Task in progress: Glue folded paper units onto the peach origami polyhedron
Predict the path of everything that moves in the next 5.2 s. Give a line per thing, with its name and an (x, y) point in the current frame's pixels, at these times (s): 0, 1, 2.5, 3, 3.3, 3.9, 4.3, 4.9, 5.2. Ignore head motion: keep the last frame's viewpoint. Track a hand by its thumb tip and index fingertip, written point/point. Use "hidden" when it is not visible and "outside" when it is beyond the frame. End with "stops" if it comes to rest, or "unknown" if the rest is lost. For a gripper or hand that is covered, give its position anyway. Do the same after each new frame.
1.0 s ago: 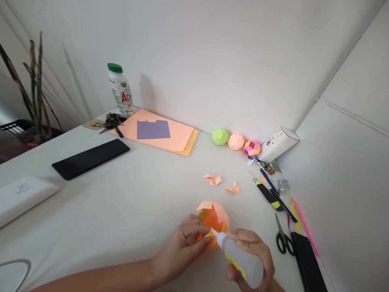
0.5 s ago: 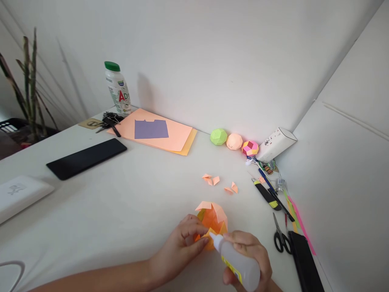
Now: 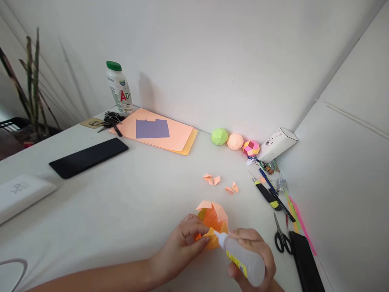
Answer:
peach and yellow origami polyhedron: (212, 222) (211, 223) (205, 199) (198, 198) stops
glue bottle with yellow label: (243, 259) (242, 258) (252, 189) (240, 190) (242, 197) (230, 236) (242, 215) (245, 235) (243, 233)
folded peach paper unit: (230, 190) (230, 190) (230, 190) (231, 190) (225, 202) (207, 230) (210, 238) (210, 244) (209, 246)
left hand: (210, 236)/(214, 243) (211, 235)/(215, 242) (198, 197)/(198, 200) (185, 201)/(190, 196) (215, 258)/(218, 257) (214, 232)/(208, 239) (213, 232)/(205, 240) (215, 236)/(210, 249) (216, 237)/(209, 251)
right hand: (232, 271)/(240, 244) (235, 277)/(243, 241) (257, 188)/(252, 189) (248, 190)/(244, 190) (252, 196)/(241, 194) (242, 237)/(231, 227) (249, 220)/(242, 208) (250, 246)/(244, 223) (247, 246)/(241, 222)

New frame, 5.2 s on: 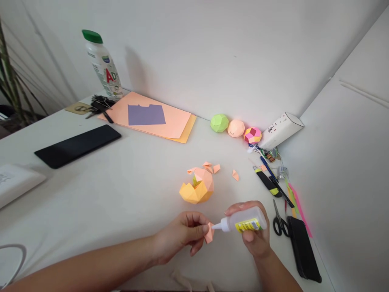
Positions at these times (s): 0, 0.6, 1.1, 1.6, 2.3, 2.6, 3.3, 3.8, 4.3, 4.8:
glue bottle with yellow label: (244, 221) (241, 228) (240, 226) (240, 222) (242, 223) (241, 225) (242, 223) (244, 224) (242, 227) (248, 197)
right hand: (248, 235)/(242, 210) (242, 245)/(239, 216) (244, 240)/(238, 215) (244, 239)/(238, 213) (243, 239)/(239, 212) (242, 244)/(239, 214) (242, 240)/(238, 215) (243, 238)/(240, 213) (241, 240)/(237, 215) (259, 194)/(250, 189)

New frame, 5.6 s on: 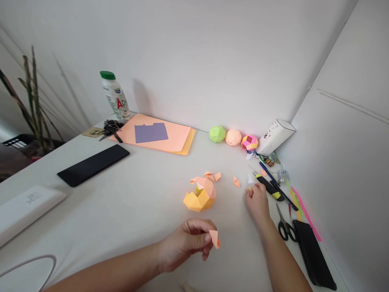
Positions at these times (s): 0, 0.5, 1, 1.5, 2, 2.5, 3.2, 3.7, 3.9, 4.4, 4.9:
peach and yellow origami polyhedron: (201, 195) (201, 195) (201, 195) (198, 192) (202, 201) (202, 207) (205, 217) stops
glue bottle with yellow label: (251, 182) (257, 191) stops
folded peach paper unit: (215, 238) (214, 228) (223, 190) (222, 202) (219, 226) (224, 215) (215, 218) (215, 220) (214, 222) (211, 220) (211, 217)
left hand: (214, 235)/(215, 243) (214, 227)/(214, 239) (206, 224)/(203, 217) (190, 196)/(196, 187) (193, 187)/(210, 193) (199, 195)/(205, 190) (205, 203)/(206, 195) (204, 203)/(206, 195) (204, 203)/(205, 194) (201, 201)/(200, 192) (202, 200)/(203, 195)
right hand: (249, 190)/(253, 197) (222, 246)/(218, 227) (229, 190)/(223, 194) (227, 197)/(223, 204) (225, 224)/(224, 228) (228, 213)/(226, 217) (217, 215)/(220, 219) (217, 216)/(221, 222) (217, 217)/(221, 224) (215, 220)/(216, 223) (215, 215)/(212, 218)

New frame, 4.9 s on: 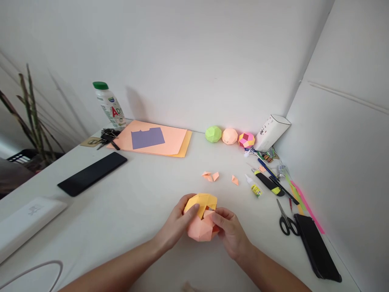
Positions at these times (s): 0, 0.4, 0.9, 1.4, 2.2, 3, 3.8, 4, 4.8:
left hand: (198, 200)/(201, 195) (198, 202)/(200, 197) (198, 201)/(199, 197) (198, 200)/(200, 197) (198, 201)/(199, 198) (199, 201)/(202, 198) (196, 202)/(199, 196) (196, 201)/(198, 195) (200, 209)/(200, 197)

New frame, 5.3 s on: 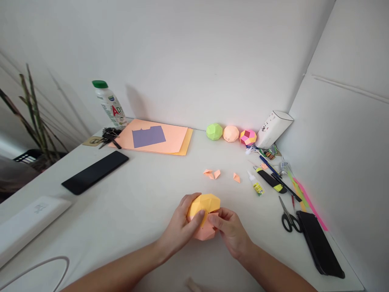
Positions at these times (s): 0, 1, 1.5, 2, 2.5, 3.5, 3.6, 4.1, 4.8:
folded peach paper unit: (213, 218) (213, 218) (212, 218) (208, 210) (208, 213) (209, 215) (209, 215) (210, 216) (213, 216)
left hand: (203, 207)/(203, 196) (204, 209)/(203, 196) (203, 205)/(203, 196) (195, 198)/(199, 191) (199, 202)/(203, 199) (206, 210)/(205, 197) (207, 211)/(205, 197) (207, 215)/(205, 196) (212, 233)/(206, 194)
right hand: (210, 216)/(209, 219) (210, 215)/(209, 219) (211, 217)/(205, 209) (207, 229)/(208, 229) (209, 224)/(212, 232) (209, 226)/(211, 230) (209, 226)/(210, 230) (210, 224)/(212, 230) (211, 221)/(212, 230)

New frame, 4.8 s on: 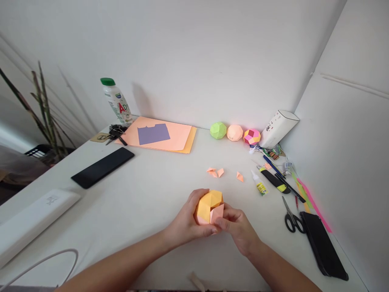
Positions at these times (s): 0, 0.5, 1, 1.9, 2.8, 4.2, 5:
left hand: (216, 230)/(210, 192) (216, 234)/(211, 191) (215, 232)/(211, 193) (214, 235)/(213, 196) (218, 237)/(215, 199) (218, 237)/(213, 197) (215, 230)/(211, 195)
right hand: (215, 219)/(216, 227) (214, 221)/(217, 231) (214, 222)/(214, 224) (212, 223)/(210, 221) (211, 223)/(218, 232) (211, 223)/(214, 231) (215, 221)/(215, 223)

